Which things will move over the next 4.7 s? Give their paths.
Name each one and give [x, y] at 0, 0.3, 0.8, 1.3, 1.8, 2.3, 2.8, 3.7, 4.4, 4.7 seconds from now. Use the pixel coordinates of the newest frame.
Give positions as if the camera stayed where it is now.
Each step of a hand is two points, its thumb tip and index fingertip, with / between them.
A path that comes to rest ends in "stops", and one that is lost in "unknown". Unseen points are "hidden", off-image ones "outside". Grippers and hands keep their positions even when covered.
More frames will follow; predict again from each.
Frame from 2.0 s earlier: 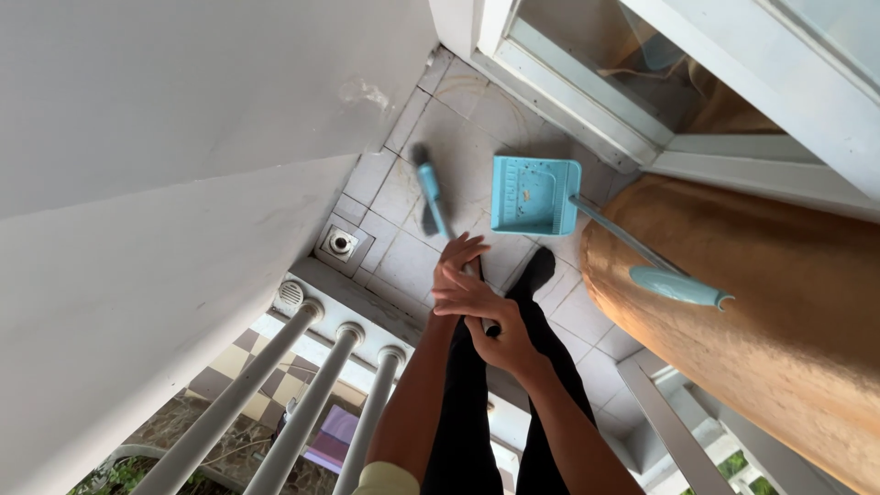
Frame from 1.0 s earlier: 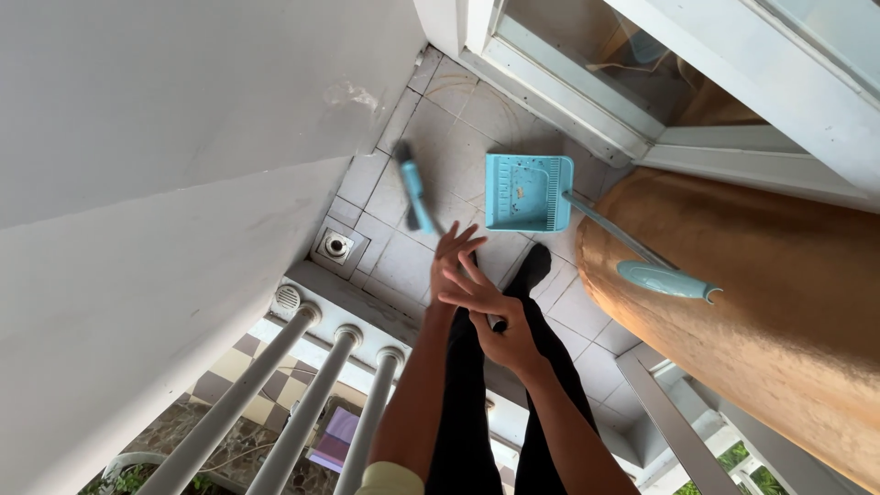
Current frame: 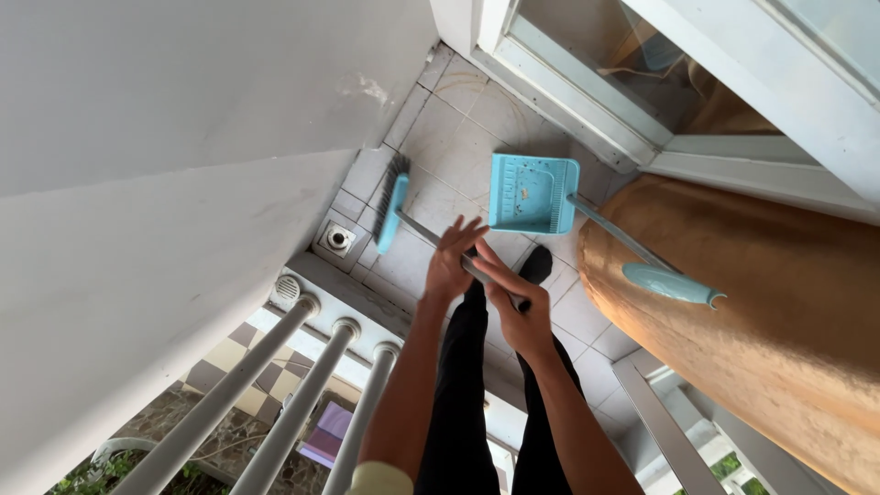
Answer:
light blue broom: [400, 213] [459, 193] [476, 198] [420, 207] [482, 208] [422, 203] [477, 214] [460, 195] [498, 179] [494, 170]
light blue long-handled dustpan: [538, 195] [538, 195] [538, 195] [538, 195] [538, 195] [538, 195] [538, 195] [538, 195] [582, 201] [607, 192]
left hand: [478, 254]/[488, 226] [507, 250]/[514, 228] [546, 256]/[554, 238] [473, 254]/[493, 239] [544, 262]/[550, 256] [489, 260]/[498, 249] [531, 272]/[530, 265] [497, 237]/[521, 237] [491, 223]/[506, 222] [487, 214]/[501, 210]
right hand: [488, 289]/[479, 263] [499, 291]/[476, 274] [546, 301]/[539, 278] [500, 279]/[485, 261] [548, 298]/[535, 280] [500, 296]/[478, 286] [515, 303]/[494, 299] [585, 291]/[596, 275] [686, 281]/[697, 277] [707, 290]/[723, 281]

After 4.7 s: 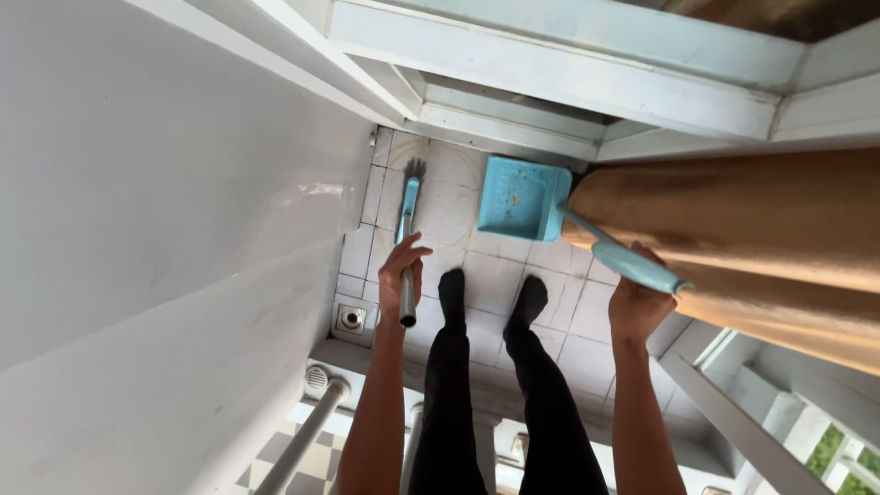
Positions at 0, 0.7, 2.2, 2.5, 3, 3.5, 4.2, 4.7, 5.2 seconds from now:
light blue broom: [408, 220] [384, 209] [400, 212] [378, 209] [446, 210] [398, 216] [456, 209] [419, 222] [412, 212]
left hand: [417, 258]/[427, 251] [404, 244]/[413, 235] [454, 266]/[463, 258] [439, 263]/[441, 249] [471, 263]/[479, 259] [459, 270]/[464, 256] [483, 257]/[489, 252] [477, 275]/[484, 263] [452, 262]/[457, 256]
right hand: [631, 260]/[640, 247] [480, 292]/[516, 252] [439, 319]/[409, 307] [418, 302]/[393, 289] [444, 312]/[420, 301] [469, 318]/[456, 302] [457, 309]/[431, 299] [464, 322]/[448, 303] [436, 307]/[413, 291]

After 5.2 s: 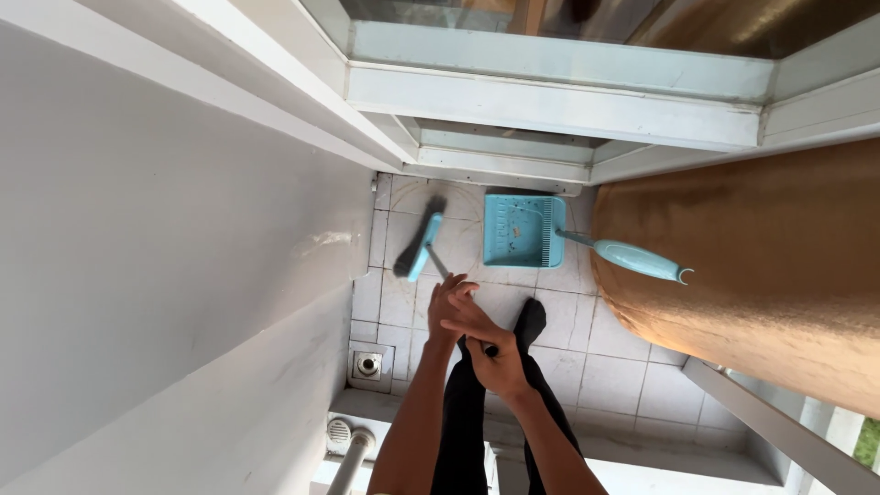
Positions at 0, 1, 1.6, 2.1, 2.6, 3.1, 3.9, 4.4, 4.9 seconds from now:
light blue broom: [429, 249] [486, 278] [419, 300] [463, 283] [440, 243] [405, 216] [464, 233] [421, 222] [417, 221]
left hand: [469, 294]/[474, 287] [505, 338]/[501, 314] [413, 321]/[415, 306] [442, 300]/[441, 290] [437, 270]/[440, 263] [412, 243]/[410, 239] [454, 236]/[458, 234] [380, 257]/[385, 258] [408, 225]/[410, 226]
right hand: [467, 338]/[444, 324] [461, 367]/[459, 324] [635, 328]/[666, 282] [631, 278]/[642, 242] [618, 296]/[626, 269] [620, 294]/[635, 263] [615, 300]/[632, 269] [614, 297]/[632, 265] [608, 305]/[620, 269]

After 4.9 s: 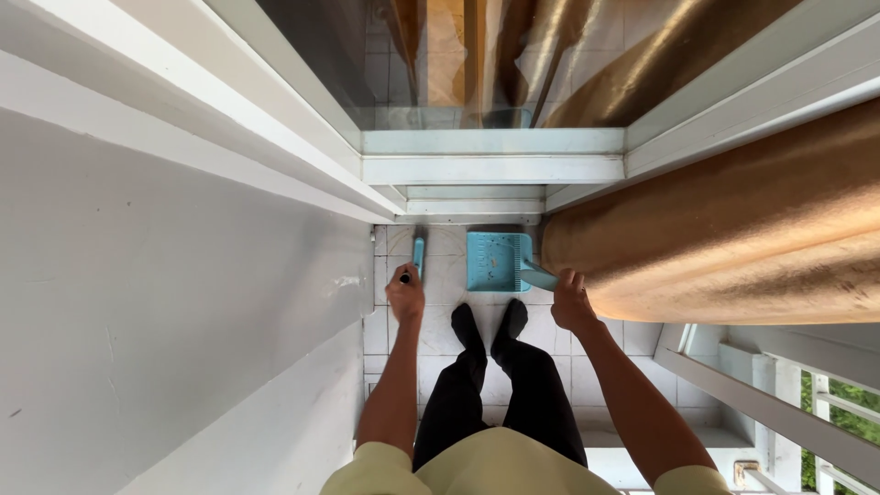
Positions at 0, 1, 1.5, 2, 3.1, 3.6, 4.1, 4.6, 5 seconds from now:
light blue broom: [417, 261] [433, 260] [412, 275] [476, 263] [428, 280] [479, 260] [436, 263] [424, 276] [472, 266]
left hand: [411, 265]/[412, 265] [414, 285]/[417, 281] [400, 274]/[405, 275] [439, 270]/[444, 269] [401, 277]/[406, 278] [433, 274]/[439, 272] [389, 290]/[395, 285] [395, 284]/[401, 283] [442, 276]/[448, 276]
right hand: [562, 303]/[566, 276] [560, 301]/[566, 271] [555, 303]/[568, 270] [555, 300]/[574, 268] [552, 300]/[572, 265] [547, 301]/[570, 268] [545, 307]/[569, 273] [541, 314]/[564, 280] [538, 314]/[563, 279]

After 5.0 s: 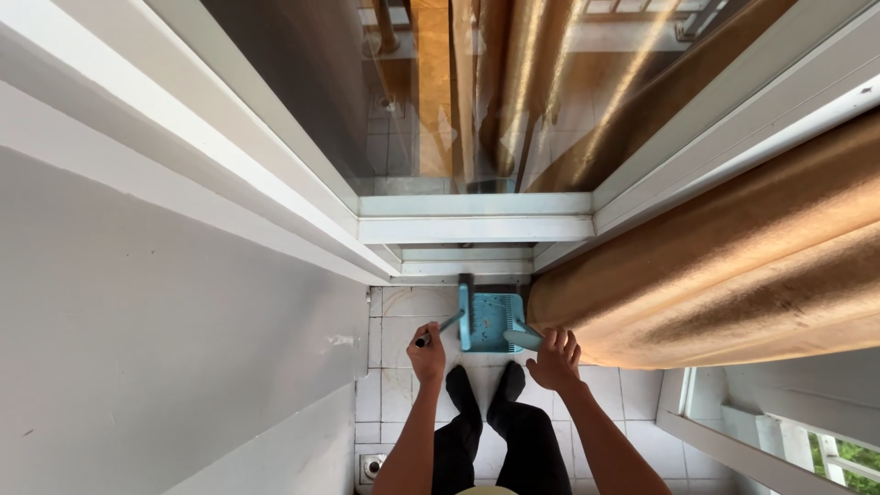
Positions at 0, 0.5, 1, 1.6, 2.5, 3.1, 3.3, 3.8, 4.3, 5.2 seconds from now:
light blue broom: [461, 315] [435, 312] [399, 314] [461, 311] [405, 325] [466, 308] [460, 305] [405, 324] [434, 318] [424, 322]
left hand: [432, 325]/[438, 325] [396, 340]/[404, 338] [398, 323]/[401, 326] [450, 318]/[451, 318] [395, 330]/[398, 330] [437, 323]/[441, 322] [425, 329]/[428, 326] [371, 338]/[379, 338] [405, 328]/[411, 327] [376, 346]/[383, 344]
right hand: [527, 363]/[549, 328] [533, 350]/[552, 316] [526, 335]/[550, 312] [524, 332]/[550, 311] [532, 347]/[550, 308] stops

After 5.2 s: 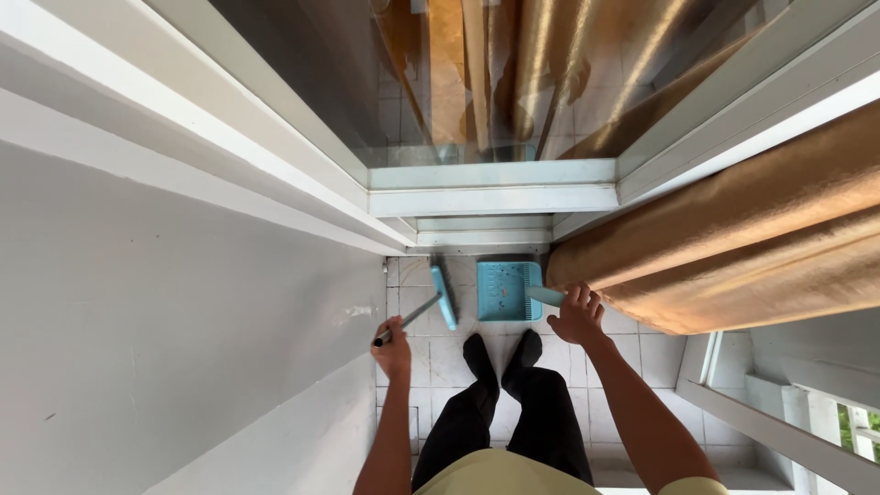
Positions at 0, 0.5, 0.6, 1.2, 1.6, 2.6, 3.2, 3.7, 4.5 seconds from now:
light blue broom: [439, 296] [442, 296] [456, 293] [486, 289] [494, 297] [649, 428] [652, 450] [618, 448] [564, 462]
light blue long-handled dustpan: [512, 292] [514, 292] [515, 290] [523, 294] [540, 310] outside [613, 492] [568, 487] [496, 476]
left hand: [392, 320]/[399, 318] [400, 307]/[406, 306] [414, 304]/[417, 302] [444, 301]/[450, 300] [456, 299]/[461, 301] [665, 413]/[651, 409] [662, 429]/[654, 426] [640, 439]/[633, 431] [584, 453]/[580, 442]
right hand: [548, 321]/[570, 284] [556, 319]/[572, 287] [559, 318]/[573, 289] [557, 317]/[571, 300] [591, 340]/[604, 330] outside outside outside [457, 491]/[444, 491]

